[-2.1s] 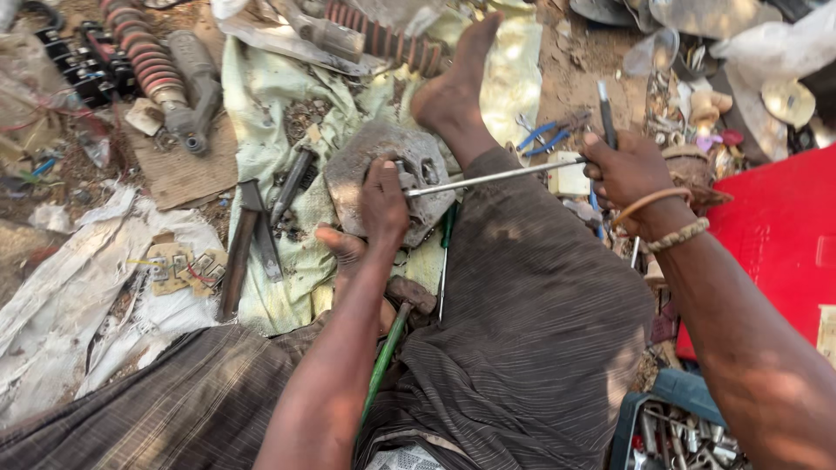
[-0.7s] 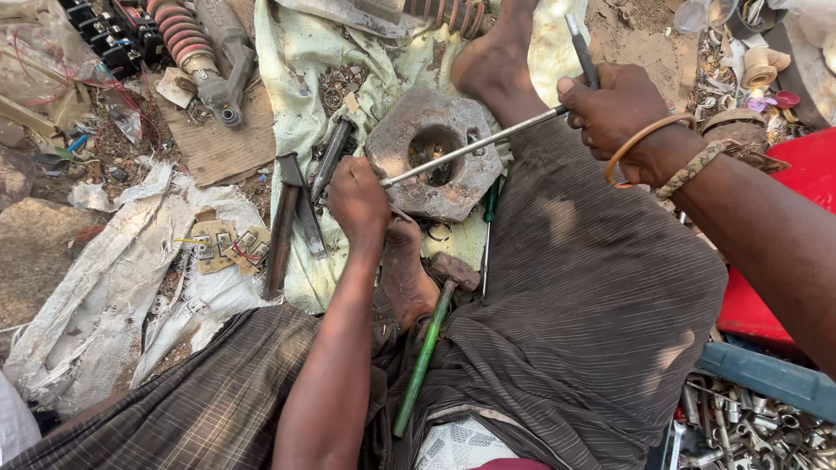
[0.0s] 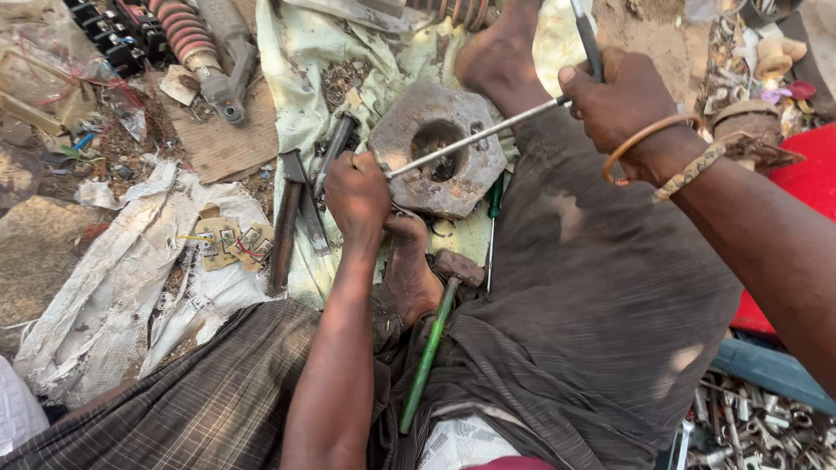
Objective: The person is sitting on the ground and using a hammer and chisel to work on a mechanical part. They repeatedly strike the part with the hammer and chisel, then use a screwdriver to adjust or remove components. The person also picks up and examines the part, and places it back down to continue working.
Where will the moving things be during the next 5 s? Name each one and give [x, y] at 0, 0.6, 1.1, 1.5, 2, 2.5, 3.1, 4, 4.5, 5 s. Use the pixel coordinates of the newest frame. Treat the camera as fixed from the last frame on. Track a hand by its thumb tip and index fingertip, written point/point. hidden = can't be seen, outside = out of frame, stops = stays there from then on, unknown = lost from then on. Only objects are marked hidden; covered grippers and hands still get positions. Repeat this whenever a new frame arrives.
T-handle socket wrench: [502, 125] [500, 135] [461, 109] [449, 94] [450, 101] [471, 99] [465, 102] [447, 90] [445, 96] [427, 64]
small grey metal mechanical part: [387, 188] [385, 194] [382, 204] [377, 196] [369, 199] [388, 198] [383, 198] [368, 183] [362, 172] [354, 164]
left hand: [358, 154]/[364, 175] [364, 165]/[367, 176] [361, 166]/[365, 183] [354, 167]/[359, 185] [347, 167]/[355, 192] [367, 170]/[376, 192] [355, 163]/[371, 191] [336, 141]/[344, 174] [334, 133]/[351, 154] [316, 134]/[351, 135]
right hand: [564, 69]/[574, 87] [550, 89]/[562, 107] [482, 45]/[516, 52] [482, 31]/[510, 32] [478, 31]/[499, 55] [500, 25]/[524, 56] [491, 28]/[530, 40] [482, 14]/[494, 36] [478, 31]/[488, 58] [461, 9]/[477, 33]

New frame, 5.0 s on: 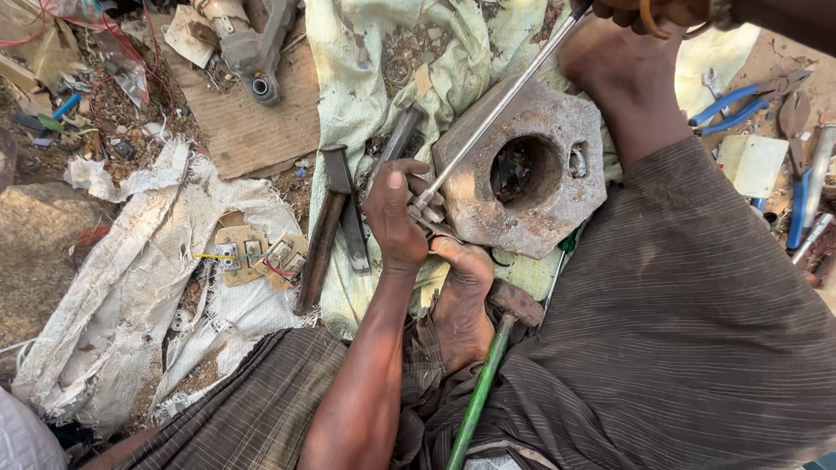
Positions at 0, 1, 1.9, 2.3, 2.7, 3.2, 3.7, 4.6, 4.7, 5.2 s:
T-handle socket wrench: [520, 82] [546, 122] [593, 93] [712, 117] [738, 170] [754, 193] [679, 218] [626, 299] [620, 305] [632, 297]
small grey metal mechanical part: [426, 218] [433, 229] [466, 207] [593, 158] [637, 195] hidden hidden [416, 237] [415, 250] [422, 245]
left hand: [391, 184]/[424, 176] [395, 183]/[431, 159] [444, 167]/[476, 147] [602, 115]/[613, 117] [660, 156]/[646, 140] [642, 141]/[625, 125] [580, 191]/[574, 159] [401, 229]/[376, 193] [397, 228]/[374, 194] [404, 237]/[393, 220]
right hand: [580, 25]/[590, 56] [609, 52]/[633, 67] [595, 45]/[612, 74] outside outside/[826, 157] [764, 132]/[758, 145] [746, 234]/[737, 238] [718, 310]/[709, 297] [708, 311]/[702, 298] [721, 304]/[718, 293]

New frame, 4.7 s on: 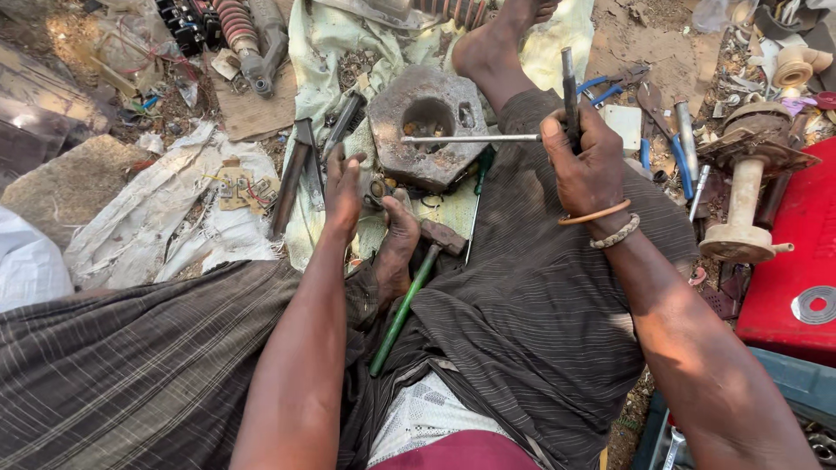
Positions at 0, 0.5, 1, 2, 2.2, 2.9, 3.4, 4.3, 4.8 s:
T-handle socket wrench: [494, 138] [504, 136] [470, 167] [470, 154] [470, 149] [458, 142] [453, 147] [453, 137] [449, 136]
left hand: [355, 161]/[341, 144] [364, 179]/[358, 173] [368, 165]/[363, 172] [368, 171]/[365, 178] [369, 172]/[369, 183] [364, 172]/[363, 180] [361, 172]/[363, 185] [366, 178]/[367, 191] [368, 171]/[360, 183]
right hand: [546, 118]/[551, 125] [556, 115]/[564, 123] [525, 141]/[525, 152] [510, 120]/[517, 134] [510, 119]/[519, 128] [494, 111]/[508, 119] [495, 117]/[507, 129] [487, 102]/[497, 112] [481, 100]/[498, 111]

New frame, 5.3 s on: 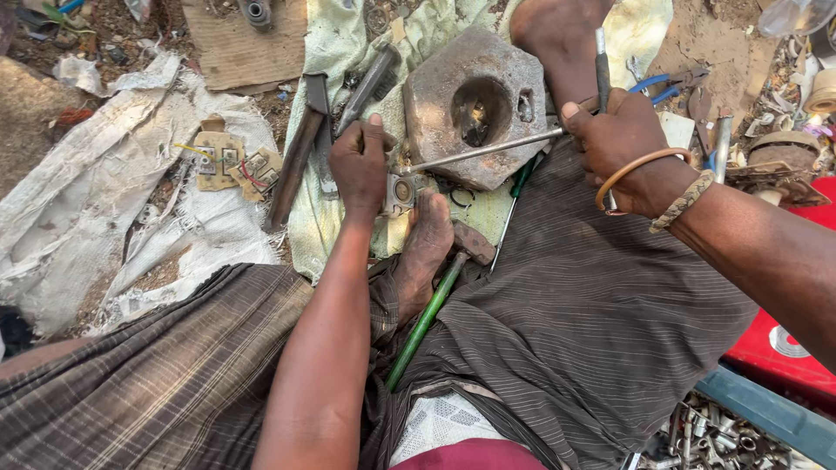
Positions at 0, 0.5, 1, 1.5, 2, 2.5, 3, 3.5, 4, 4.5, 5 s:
T-handle socket wrench: [509, 144] [513, 135] [508, 124] [516, 146] [481, 104] [467, 84] [478, 111] [470, 84] [418, 80] [466, 119] [513, 109]
small grey metal mechanical part: [400, 189] [403, 182] [406, 186] [405, 194] [396, 176] [396, 184] [396, 188] [392, 179] [378, 165] [396, 208] [405, 209]
left hand: [376, 116]/[389, 144] [380, 109]/[397, 146] [372, 112]/[389, 129] [369, 113]/[382, 124] [358, 108]/[383, 120] [360, 124]/[380, 131] [355, 116]/[383, 131] [353, 117]/[378, 131] [346, 108]/[366, 125] [360, 140]/[385, 156] [371, 139]/[391, 153]
right hand: [567, 107]/[581, 120] [557, 95]/[597, 116] [546, 70]/[576, 92] [560, 86]/[593, 99] [548, 94]/[557, 67] [477, 29]/[487, 35] [508, 44]/[538, 55] [501, 24]/[519, 44] [431, 42]/[447, 38] [494, 49]/[522, 67] [579, 63]/[587, 76]

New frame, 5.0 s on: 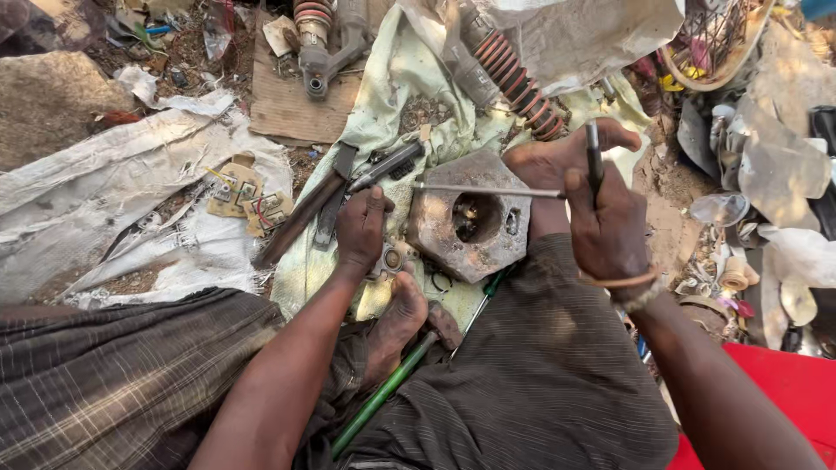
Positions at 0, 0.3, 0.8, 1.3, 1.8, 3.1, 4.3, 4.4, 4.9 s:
T-handle socket wrench: [515, 192] [499, 231] [494, 210] [489, 211] [489, 183] [469, 190] [451, 167] [417, 168] [474, 199]
small grey metal mechanical part: [389, 257] [399, 252] [402, 245] [400, 249] [396, 232] [400, 245] [391, 245] [398, 256] [391, 248]
left hand: [378, 185]/[390, 203] [404, 190]/[404, 224] [409, 188]/[408, 220] [403, 187]/[404, 220] [383, 171]/[398, 208] [425, 211]/[401, 227] [388, 180]/[392, 210] [390, 177]/[390, 206] [404, 195]/[399, 221]
right hand: [577, 170]/[579, 182] [553, 208]/[561, 230] [552, 186]/[550, 190] [528, 175]/[550, 190] [528, 148]/[548, 161] [499, 162]/[516, 140] [461, 113]/[495, 110] [423, 140]/[457, 132] [516, 183]/[529, 173]

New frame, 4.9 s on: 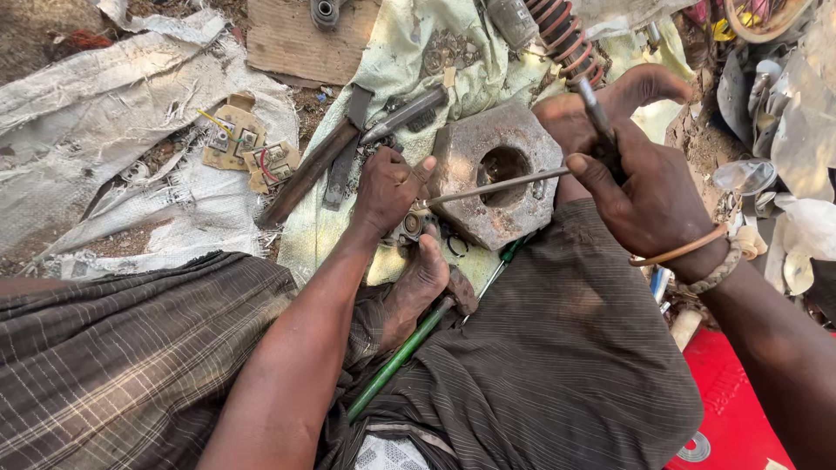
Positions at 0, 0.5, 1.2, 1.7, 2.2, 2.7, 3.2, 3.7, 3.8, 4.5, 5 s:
T-handle socket wrench: [520, 181] [519, 191] [523, 186] [520, 154] [515, 207] [554, 275] [539, 275] [532, 261] [530, 259] [536, 261] [534, 267]
small grey metal mechanical part: [411, 222] [411, 222] [412, 226] [406, 218] [399, 242] [422, 244] [431, 252] [438, 249] [444, 249] [433, 242] [416, 253]
left hand: [433, 166]/[421, 193] [437, 164]/[409, 199] [430, 160]/[407, 199] [422, 158]/[405, 191] [417, 177]/[404, 178] [408, 279]/[431, 223] [453, 277]/[427, 227] [403, 229]/[428, 241] [406, 225]/[433, 244] [402, 226]/[422, 230] [378, 227]/[421, 238]
right hand: [573, 169]/[588, 158] [573, 173]/[591, 166] [576, 157]/[600, 173] [562, 118]/[541, 112] [545, 167]/[563, 161] [602, 314]/[587, 324] [576, 308]/[570, 312] [564, 301]/[565, 304] [560, 301]/[564, 304] stops

